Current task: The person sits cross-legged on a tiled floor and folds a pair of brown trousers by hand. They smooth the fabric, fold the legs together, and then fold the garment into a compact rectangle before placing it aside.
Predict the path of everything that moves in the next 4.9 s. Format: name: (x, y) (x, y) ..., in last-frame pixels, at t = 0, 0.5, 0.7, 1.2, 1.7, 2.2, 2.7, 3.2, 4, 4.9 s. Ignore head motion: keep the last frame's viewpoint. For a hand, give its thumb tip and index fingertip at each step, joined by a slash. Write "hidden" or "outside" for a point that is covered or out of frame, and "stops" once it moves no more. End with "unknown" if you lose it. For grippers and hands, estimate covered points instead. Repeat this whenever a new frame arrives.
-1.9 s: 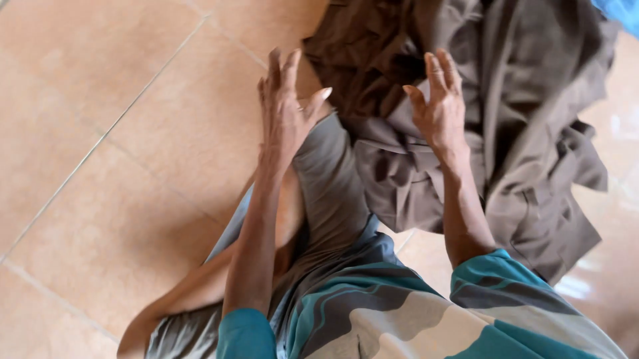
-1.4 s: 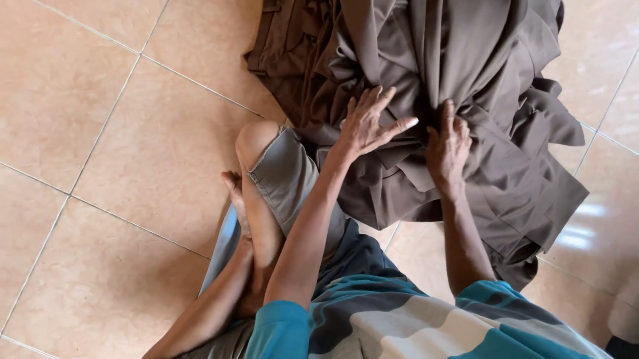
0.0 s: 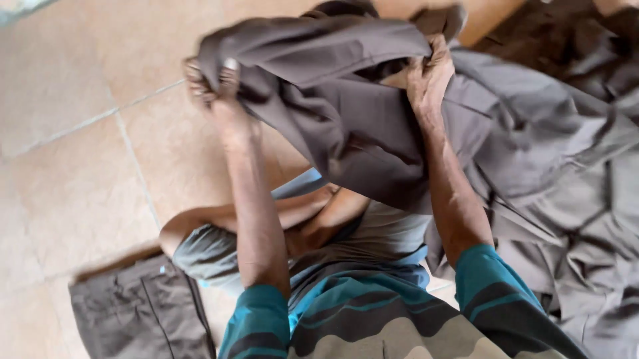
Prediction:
brown trousers: (354, 95) (258, 132) (249, 130) (242, 145) (253, 140) (279, 125) (280, 128) (253, 133) (255, 142) (236, 142)
left hand: (234, 61)/(215, 67) (213, 172)/(179, 181) (269, 176)/(227, 163) (213, 154)/(211, 154) (223, 150)/(210, 148) (287, 173)/(287, 161) (277, 171)/(271, 155) (285, 168)/(262, 132) (196, 176)/(207, 173) (271, 146)/(269, 130)
right hand: (418, 55)/(420, 49) (290, 181)/(275, 167) (281, 147)/(294, 149) (273, 186)/(285, 176) (303, 144)/(312, 139) (321, 141)/(317, 106) (304, 152)/(315, 151) (290, 154)/(278, 145) (302, 128)/(315, 86) (300, 154)/(300, 151)

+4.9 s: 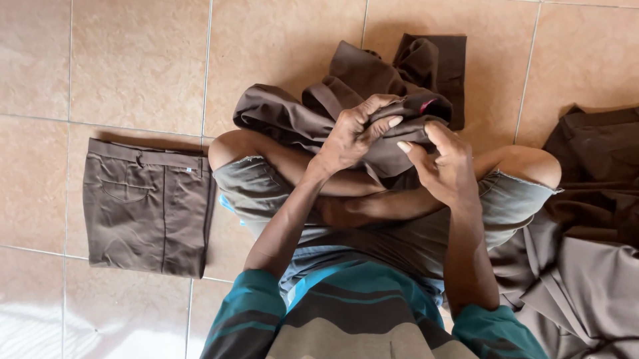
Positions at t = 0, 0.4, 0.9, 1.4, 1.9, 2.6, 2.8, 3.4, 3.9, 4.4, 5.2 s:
brown trousers: (374, 100) (361, 106) (363, 101) (387, 89) (377, 52) (367, 59) (364, 55) (353, 58) (350, 61) (346, 58) (354, 70)
left hand: (397, 121)/(405, 103) (376, 123)/(394, 113) (365, 98)/(352, 88) (388, 52)/(401, 29) (248, 81)/(247, 89) (214, 87)/(211, 101) (215, 90)/(208, 101) (210, 90)/(204, 96) (214, 89)/(215, 93) (205, 89)/(206, 93) (203, 90)/(204, 97)
right hand: (412, 142)/(414, 139) (401, 138)/(399, 125) (349, 155)/(348, 148) (330, 146)/(331, 130) (370, 128)/(364, 104) (438, 91)/(438, 91) (465, 53)/(460, 55) (416, 97)/(419, 78) (423, 102)/(445, 107) (383, 66)/(375, 61) (396, 100)/(389, 104)

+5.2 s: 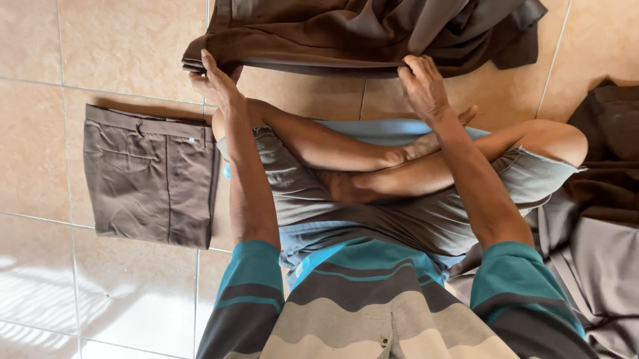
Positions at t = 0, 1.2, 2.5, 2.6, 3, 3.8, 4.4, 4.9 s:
brown trousers: (369, 32) (373, 25) (306, 52) (319, 52) outside (349, 41) (339, 37) (316, 29)
left hand: (203, 53)/(204, 61) (380, 69)/(364, 33) outside outside (213, 8)/outside (288, 77)/(275, 40) (285, 80)/(263, 39) (260, 62)/(235, 33)
right hand: (414, 67)/(405, 72) (396, 55)/(383, 48) (359, 95)/(365, 53) (380, 69)/(386, 63) (485, 34)/outside (425, 80)/(435, 59) (451, 77)/(487, 58) (446, 64)/(461, 39)

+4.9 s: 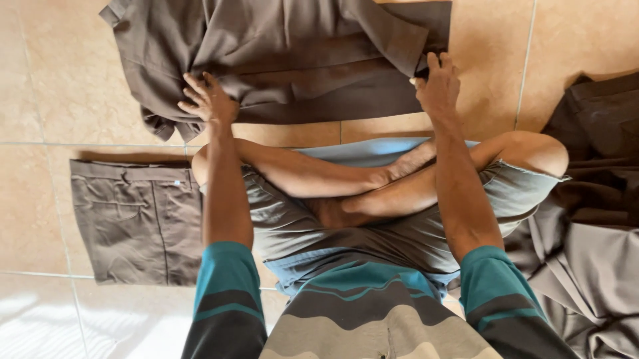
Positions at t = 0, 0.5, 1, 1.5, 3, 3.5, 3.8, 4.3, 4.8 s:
brown trousers: (285, 60) (284, 61) (284, 57) (290, 58) (292, 65) (297, 67) (308, 69) (314, 69) (320, 73)
left hand: (234, 96)/(205, 73) (281, 99)/(284, 98) (282, 99)/(288, 101) (280, 113)/(285, 117) (278, 108)/(269, 100) (253, 96)/(241, 93) (229, 98)/(225, 106) (263, 116)/(260, 117) (270, 111)/(272, 107)
right hand: (419, 78)/(431, 53) (440, 45)/(444, 59) (427, 60)/(435, 73) (438, 75)/(436, 69) (453, 70)/(464, 69) (461, 65)/(475, 67) (476, 59)/(484, 71) (474, 67)/(481, 73) (473, 68)/(495, 65)

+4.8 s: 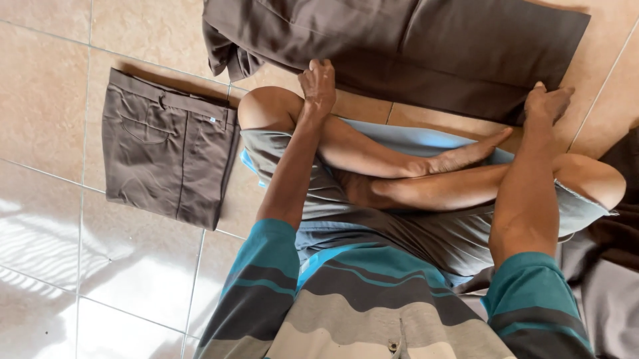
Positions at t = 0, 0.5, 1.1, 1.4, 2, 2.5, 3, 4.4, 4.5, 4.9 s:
brown trousers: (384, 48) (385, 49) (387, 48) (385, 48) (382, 35) (375, 26) (365, 19) (341, 14) (325, 13) (345, 17)
left hand: (322, 74)/(325, 71) (319, 77)/(327, 78) (327, 75)/(331, 73) (322, 76)/(333, 81) (338, 83)/(331, 77) (344, 84)/(333, 52) (342, 83)/(335, 58) (407, 59)/(402, 52) (359, 62)/(352, 57) (403, 80)/(393, 73)
right hand: (542, 84)/(566, 87) (542, 82)/(572, 84) (543, 82)/(567, 85) (540, 84)/(562, 87) (551, 73)/(552, 88) (552, 75)/(556, 68) (512, 72)/(533, 77) (489, 70)/(491, 77) (470, 64)/(472, 74) (486, 77)/(498, 74)

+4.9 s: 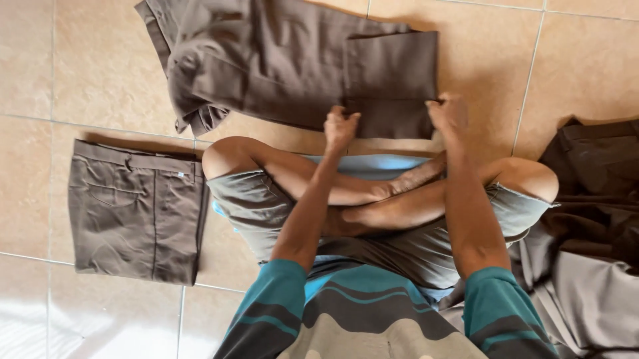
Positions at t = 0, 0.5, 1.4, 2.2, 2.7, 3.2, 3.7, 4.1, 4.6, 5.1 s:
brown trousers: (295, 68) (300, 67) (317, 75) (323, 74) (321, 72) (330, 68) (331, 67) (337, 70) stops
left hand: (356, 115)/(346, 110) (330, 86)/(325, 75) (345, 96)/(335, 95) (326, 101)/(317, 98) (326, 98)/(317, 97) (327, 96)/(321, 97) (327, 96)/(321, 98) (336, 93)/(330, 94) (339, 102)/(336, 98) (343, 105)/(342, 89)
right hand: (428, 103)/(438, 99) (447, 96)/(442, 103) (428, 97)/(430, 103) (392, 120)/(408, 122) (389, 144)/(409, 152) (475, 35)/(476, 16) (457, 35)/(476, 33) (462, 71)/(472, 69) (457, 108)/(471, 98) (473, 87)/(476, 85)

